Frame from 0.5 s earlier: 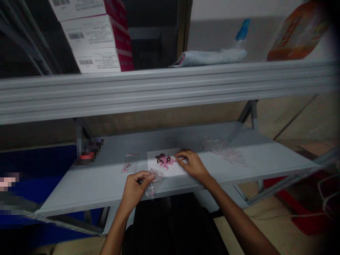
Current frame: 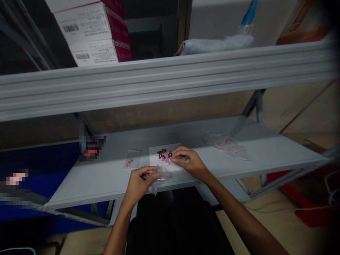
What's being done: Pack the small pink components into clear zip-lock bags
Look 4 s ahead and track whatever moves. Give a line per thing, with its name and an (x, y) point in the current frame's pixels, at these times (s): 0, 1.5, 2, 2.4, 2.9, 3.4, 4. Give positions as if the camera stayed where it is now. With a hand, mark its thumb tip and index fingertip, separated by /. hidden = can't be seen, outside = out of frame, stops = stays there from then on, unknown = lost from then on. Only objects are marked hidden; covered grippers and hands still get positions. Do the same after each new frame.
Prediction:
clear zip-lock bag: (159, 179) (158, 176) (153, 176) (157, 176) (159, 177) (161, 178) (159, 175)
left hand: (159, 175)/(159, 171) (157, 171)/(155, 170) (153, 169)/(148, 167) (155, 171)/(155, 173) (160, 174)/(157, 172) (161, 174)/(158, 172) (159, 172)/(158, 166)
right hand: (172, 161)/(172, 162) (176, 156)/(169, 151) (176, 158)/(173, 158) (177, 157)/(173, 154) (177, 158)/(174, 156) (177, 157)/(176, 153) (167, 170)/(163, 161)

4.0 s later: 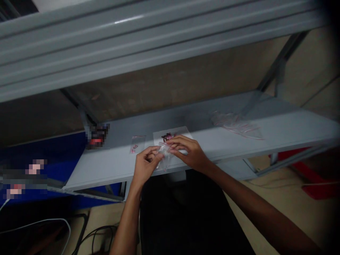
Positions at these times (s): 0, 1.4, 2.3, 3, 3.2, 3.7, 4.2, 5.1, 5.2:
clear zip-lock bag: (164, 157) (161, 144) (157, 157) (160, 156) (164, 159) (162, 156) (163, 155) (165, 157) (163, 160)
bunch of small pink components: hidden hidden (151, 167) (154, 165) (158, 168) (157, 165) (157, 165) (160, 165) (158, 167)
left hand: (163, 155)/(161, 149) (151, 147)/(148, 141) (155, 151)/(155, 152) (158, 153)/(157, 147) (164, 156)/(164, 150) (161, 151)/(161, 149) (161, 151)/(161, 149) (163, 153)/(164, 149) (163, 153)/(164, 149)
right hand: (171, 152)/(167, 143) (174, 145)/(173, 144) (183, 136)/(179, 135) (178, 140)/(175, 135) (168, 153)/(163, 147) (185, 137)/(176, 136) (185, 137)/(178, 135) (173, 153)/(170, 153) (170, 155)/(167, 156)

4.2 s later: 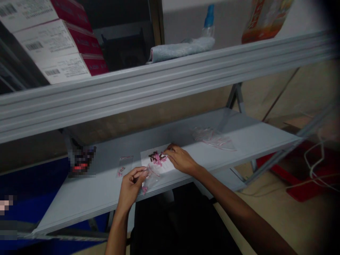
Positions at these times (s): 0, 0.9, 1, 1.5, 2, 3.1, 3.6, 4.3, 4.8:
clear zip-lock bag: (150, 178) (151, 180) (150, 183) (153, 178) (152, 191) (154, 188) (152, 187) stops
bunch of small pink components: (144, 189) (147, 189) (146, 192) (155, 188) (158, 199) (162, 197) (159, 195) stops
left hand: (148, 174)/(148, 171) (150, 176)/(151, 171) (150, 176)/(151, 171) (147, 174)/(148, 170) (149, 175)/(149, 178) (150, 177)/(150, 178) (149, 177)/(149, 178) stops
right hand: (171, 157)/(164, 155) (158, 175)/(156, 175) (156, 177)/(154, 179) (159, 170)/(159, 173) (152, 179)/(153, 182) (153, 176)/(153, 179) (153, 175)/(153, 177) (154, 173)/(155, 176) (154, 174)/(156, 179)

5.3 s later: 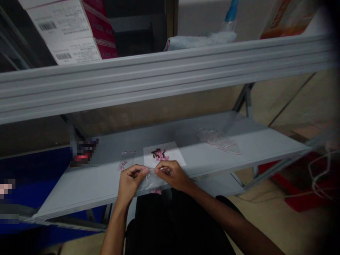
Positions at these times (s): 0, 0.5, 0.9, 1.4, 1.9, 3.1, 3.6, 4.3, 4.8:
clear zip-lock bag: (153, 181) (147, 178) (123, 167) (119, 170) stops
clear zip-lock bag: hidden hidden hidden (158, 165) (148, 182) (151, 184) (150, 183) (151, 183) (156, 183)
bunch of small pink components: (157, 191) (148, 190) (134, 184) (116, 177) stops
left hand: (148, 172)/(147, 173) (141, 165)/(141, 166) (121, 166)/(118, 163) (153, 177)/(149, 157) (146, 168)/(145, 160) (153, 172)/(153, 165) (152, 172)/(151, 164) (152, 171)/(152, 163) (156, 173)/(155, 165)
right hand: (156, 173)/(157, 177) (158, 167)/(157, 172) (202, 141)/(196, 129) (173, 159)/(167, 159) (172, 157)/(166, 155) (166, 158)/(159, 159) (176, 157)/(165, 155) (174, 155)/(168, 153) (165, 163)/(163, 164)

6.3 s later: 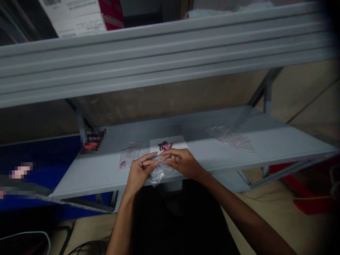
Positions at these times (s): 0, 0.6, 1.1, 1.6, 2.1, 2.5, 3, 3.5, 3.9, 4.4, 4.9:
clear zip-lock bag: (160, 172) (158, 167) (159, 167) (159, 169) (159, 173) (158, 164) (159, 167) (160, 169) (160, 171) (160, 168) (161, 173)
right hand: (165, 163)/(161, 157) (175, 152)/(171, 152) (175, 155)/(172, 154) (172, 151)/(171, 152) (166, 162)/(164, 163) (174, 153)/(172, 153) (174, 152)/(172, 153) (174, 152)/(172, 153) (167, 158)/(164, 158) (172, 156)/(169, 157) (165, 162)/(165, 163)

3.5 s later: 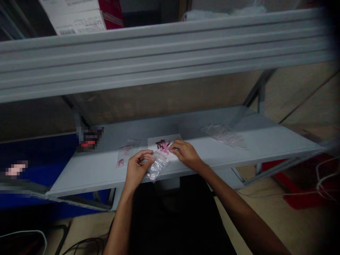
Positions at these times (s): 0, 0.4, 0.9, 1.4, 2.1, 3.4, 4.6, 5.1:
bunch of small pink components: (151, 177) (150, 179) (151, 176) (152, 181) (160, 178) (163, 179) (161, 178) (161, 179)
left hand: (155, 159)/(154, 153) (157, 160)/(155, 155) (154, 158)/(152, 152) (157, 162)/(156, 155) (155, 159)/(156, 158) (158, 162)/(157, 161) stops
right hand: (171, 150)/(169, 151) (165, 156)/(161, 156) (169, 154)/(167, 155) (162, 159)/(162, 161) (161, 158)/(160, 155) (161, 161)/(163, 163) (162, 157)/(164, 160) (163, 156)/(162, 163)

